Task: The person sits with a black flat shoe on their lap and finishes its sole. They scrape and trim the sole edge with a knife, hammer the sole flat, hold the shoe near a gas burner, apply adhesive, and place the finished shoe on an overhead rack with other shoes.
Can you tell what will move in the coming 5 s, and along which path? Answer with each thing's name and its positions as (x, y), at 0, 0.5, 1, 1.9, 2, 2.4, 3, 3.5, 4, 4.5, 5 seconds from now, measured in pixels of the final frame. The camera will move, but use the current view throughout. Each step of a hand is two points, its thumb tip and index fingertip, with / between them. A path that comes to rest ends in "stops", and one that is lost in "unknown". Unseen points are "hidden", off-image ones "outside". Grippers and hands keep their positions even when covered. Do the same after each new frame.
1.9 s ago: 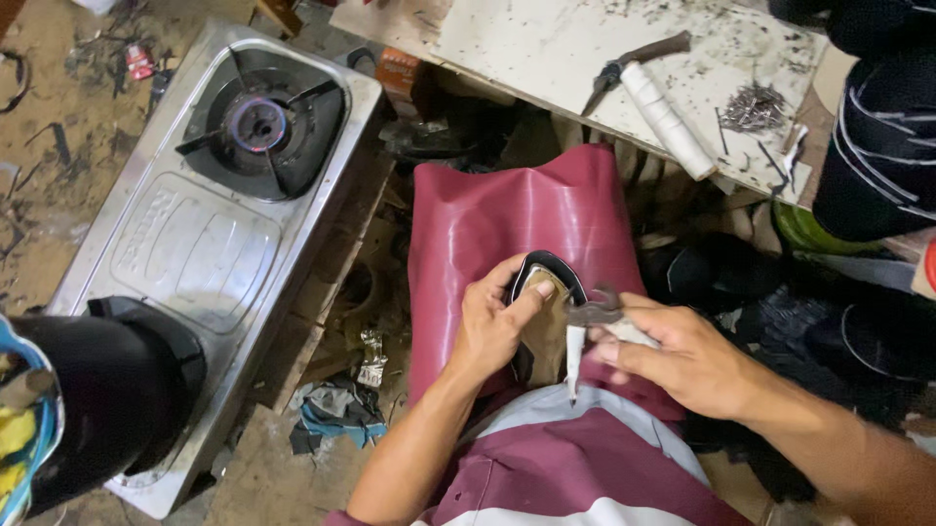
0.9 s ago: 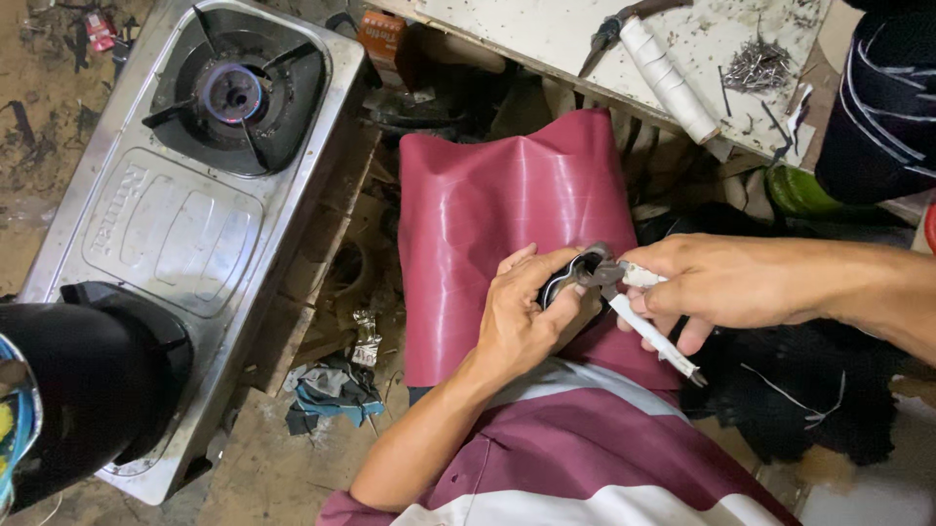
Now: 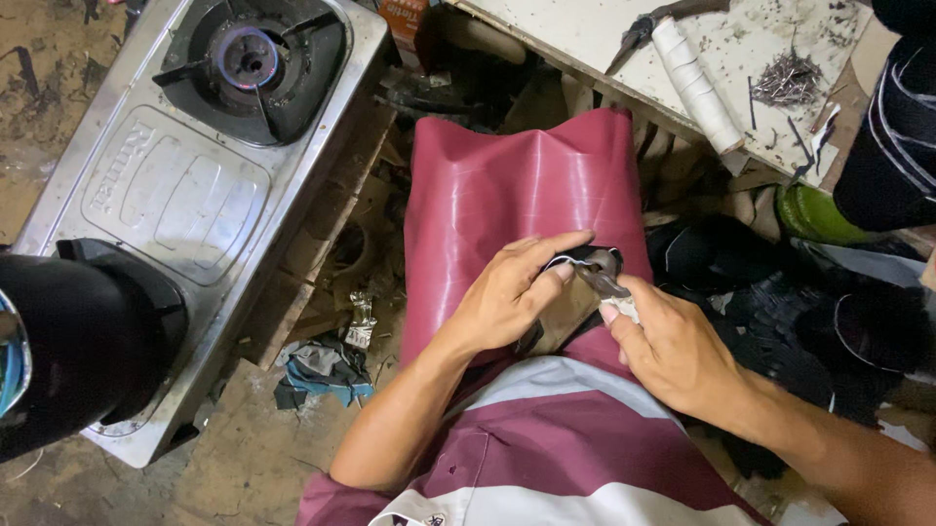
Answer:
black flat shoe on wooden last: (567, 302) (559, 308) (533, 316) (519, 292) (513, 293) (494, 257) (515, 278) (524, 298) (529, 299) (530, 300) (511, 358)
pincers with white-wrapped handles: (611, 289) (600, 302) (564, 328) (540, 319) (554, 338) (601, 404) stops
left hand: (562, 272)/(585, 238) (546, 278)/(573, 245) (520, 278)/(523, 253) (499, 277)/(517, 222) (486, 279)/(502, 221) (414, 236)/(395, 170) (447, 249)/(458, 222) (461, 247)/(483, 237) (477, 248)/(501, 242) (468, 244)/(493, 238) (474, 308)/(490, 272)
right hand: (611, 313)/(606, 292) (600, 318)/(607, 324) (572, 332)/(572, 341) (554, 317)/(561, 320) (570, 348)/(580, 348) (624, 297)/(574, 289) (553, 349)/(585, 284) (556, 392)/(576, 320) (545, 374)/(563, 337) (556, 377)/(573, 369) (580, 375)/(592, 312)

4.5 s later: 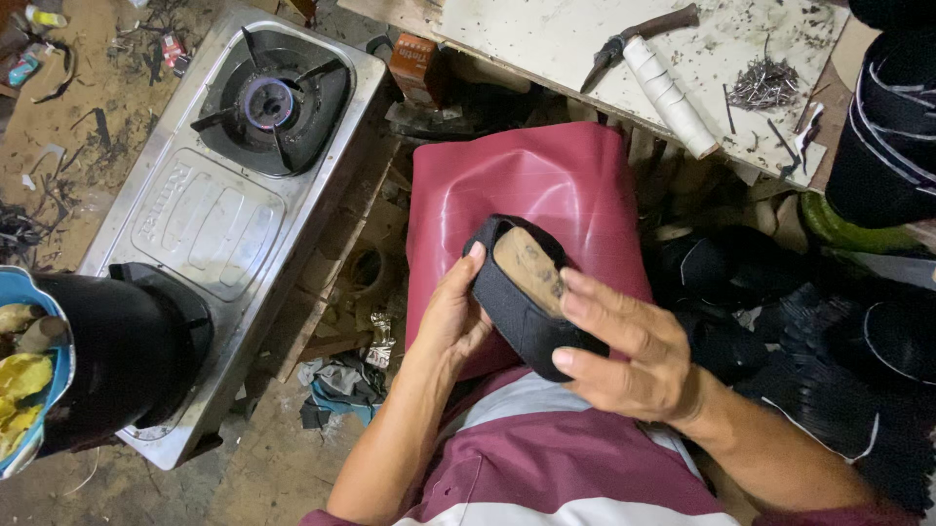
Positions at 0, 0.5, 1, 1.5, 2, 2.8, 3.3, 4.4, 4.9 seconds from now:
black flat shoe on wooden last: (532, 295) (519, 356) (537, 367) (536, 364) (533, 359) (510, 223) (513, 229) (498, 227) (504, 224)
pincers with white-wrapped handles: (592, 379) (592, 379) (592, 379) (592, 379) (592, 379) (584, 380) (584, 242) (572, 202) (557, 220)
left hand: (475, 248)/(500, 243) (480, 305)/(496, 273) (487, 317)/(489, 317) (485, 310)/(506, 300) (475, 303)/(572, 317) (546, 255)/(531, 215) (551, 261)/(539, 227) (548, 256)/(536, 224) (547, 254)/(537, 223)
right hand: (557, 365)/(567, 349) (585, 367)/(594, 303) (597, 324)/(598, 316) (589, 310)/(583, 309) (582, 304)/(563, 294) (581, 404)/(586, 361) (598, 267)/(587, 263) (585, 231)/(588, 222) (574, 238)/(586, 238)

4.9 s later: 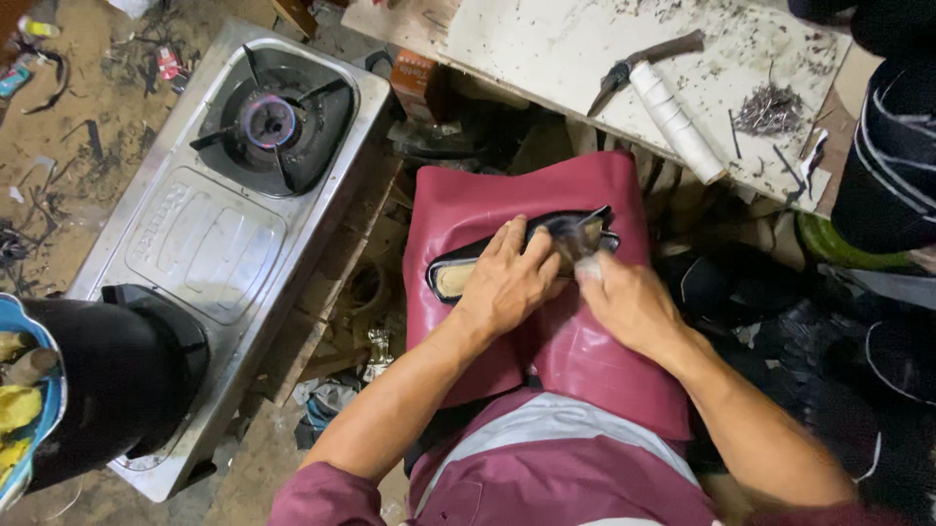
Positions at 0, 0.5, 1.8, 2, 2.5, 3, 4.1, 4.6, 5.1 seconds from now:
black flat shoe on wooden last: (519, 251) (512, 255) (511, 228) (511, 224) (514, 221) (519, 223) (505, 271) (438, 223) (230, 90)
pincers with white-wrapped handles: (584, 256) (634, 286) (492, 283) (487, 276) (490, 273) (494, 273) (606, 321) (526, 256) (214, 69)
left hand: (563, 282)/(553, 250) (596, 242)/(575, 209) (462, 285)/(458, 252) (455, 277)/(455, 243) (465, 255)/(469, 230) (469, 275)/(464, 232) (437, 265)/(440, 238) (394, 250)/(401, 220) (409, 241)/(416, 216)
right hand: (591, 267)/(602, 266) (623, 293)/(612, 290) (497, 295)/(495, 269) (491, 286)/(491, 268) (510, 297)/(520, 289) (506, 290)/(512, 281) (571, 328)/(590, 292) (505, 251)/(517, 219) (253, 79)/(240, 36)

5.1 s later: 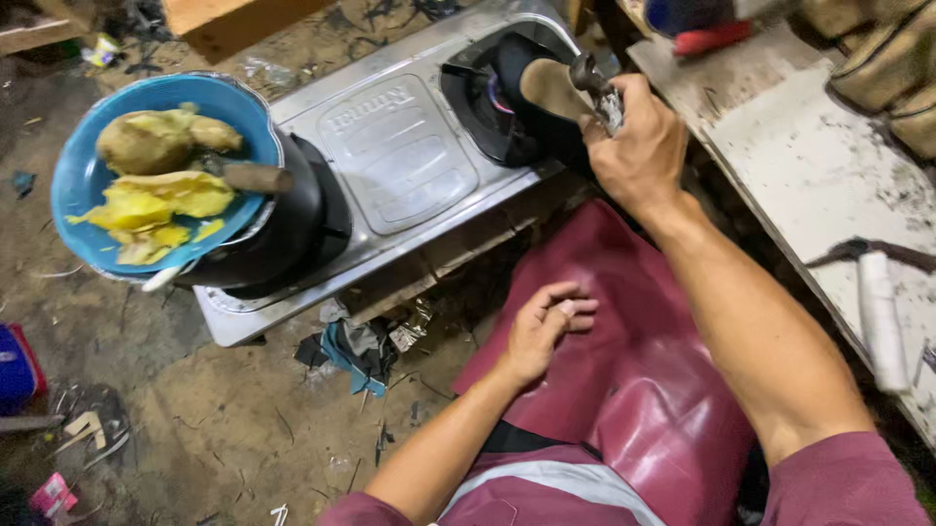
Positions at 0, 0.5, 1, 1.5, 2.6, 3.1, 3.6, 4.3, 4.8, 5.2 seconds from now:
black flat shoe on wooden last: (553, 99) (588, 139) (649, 395) (688, 460) (644, 428) (676, 454) (668, 454) (684, 462) (672, 457) (689, 469)
pincers with white-wrapped handles: (603, 99) (663, 103) (695, 421) (731, 492) outside (739, 466) (719, 459) (750, 475) (731, 457) (748, 464)
left hand: (573, 297)/(585, 278) (537, 278)/(562, 257) (656, 380)/(656, 328) (696, 483)/(716, 401) (666, 409)/(665, 359) (700, 454)/(707, 384) (690, 438)/(712, 391) (711, 458)/(719, 394) (703, 439)/(718, 392) (712, 446)/(716, 395)
right hand: (577, 103)/(604, 70) (629, 140)/(657, 100) (681, 436)/(668, 433) outside/(730, 520) outside (763, 509)/(734, 454) (754, 504)/(738, 437) (756, 507)/(741, 479) (773, 507)/(751, 437) (774, 520)/(751, 449)

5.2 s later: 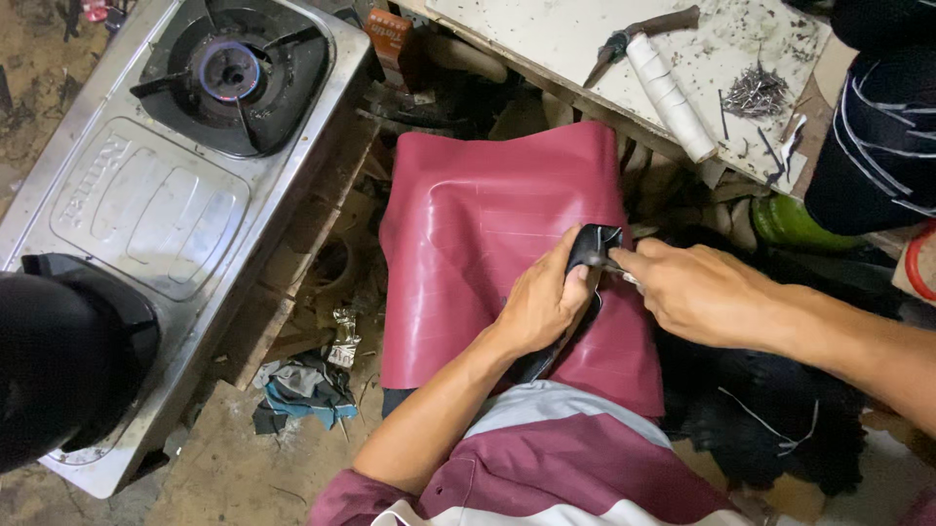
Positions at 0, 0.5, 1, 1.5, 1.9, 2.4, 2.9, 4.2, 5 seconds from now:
black flat shoe on wooden last: (576, 302) (583, 300) (585, 289) (578, 297) (565, 307) (569, 308) (579, 309) (568, 312) (559, 316)
pincers with white-wrapped handles: (617, 267) (628, 270) (629, 267) (628, 269) (617, 267) (618, 268) (625, 273) (611, 281) (595, 291)
left hand: (581, 272)/(570, 224) (584, 275)/(576, 234) (587, 270)/(581, 231) (584, 260)/(583, 235) (584, 257)/(591, 229) (586, 260)/(591, 228) (587, 268)/(592, 235) (588, 261)/(595, 238) (579, 258)/(587, 245)
right hand: (655, 301)/(615, 253) (647, 301)/(610, 258) (648, 294)/(614, 256) (650, 293)/(620, 239) (654, 288)/(628, 241) (656, 291)/(634, 243) (651, 307)/(629, 257) (635, 313)/(630, 257) (609, 317)/(616, 263)

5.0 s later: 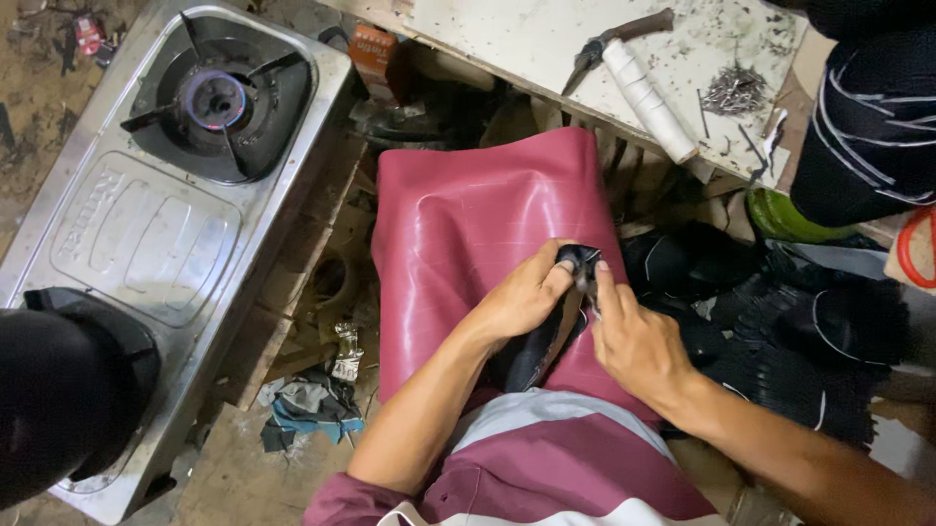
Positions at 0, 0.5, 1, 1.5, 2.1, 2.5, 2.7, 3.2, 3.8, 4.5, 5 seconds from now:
black flat shoe on wooden last: (550, 321) (557, 323) (576, 320) (549, 336) (523, 329) (531, 317) (531, 307) (526, 291) stops
pincers with white-wrapped handles: (589, 292) (592, 301) (611, 310) (582, 318) (560, 343) (580, 385) stops
cobbler's hammer with white handle: (642, 88) (642, 88) (642, 88) (642, 88) (642, 88) (642, 88) (622, 71) (686, 221) (642, 243) (597, 251) (626, 332)
left hand: (566, 263)/(575, 248) (562, 276)/(566, 255) (579, 298)/(580, 262) (558, 290)/(575, 269) (504, 291)/(521, 273) (522, 259)/(539, 258) (526, 234)/(542, 239) (485, 191)/(541, 216) (482, 195)/(534, 216) (479, 188)/(537, 211) (466, 188)/(540, 208)
right hand: (601, 319)/(604, 265) (606, 337)/(607, 272) (633, 350)/(619, 294) (593, 343)/(602, 299) (580, 378)/(577, 317) (608, 212)/(632, 169) (613, 107)/(640, 64) (636, 237)/(678, 185) (585, 272)/(583, 251) (576, 289)/(577, 256) (566, 312)/(575, 301)

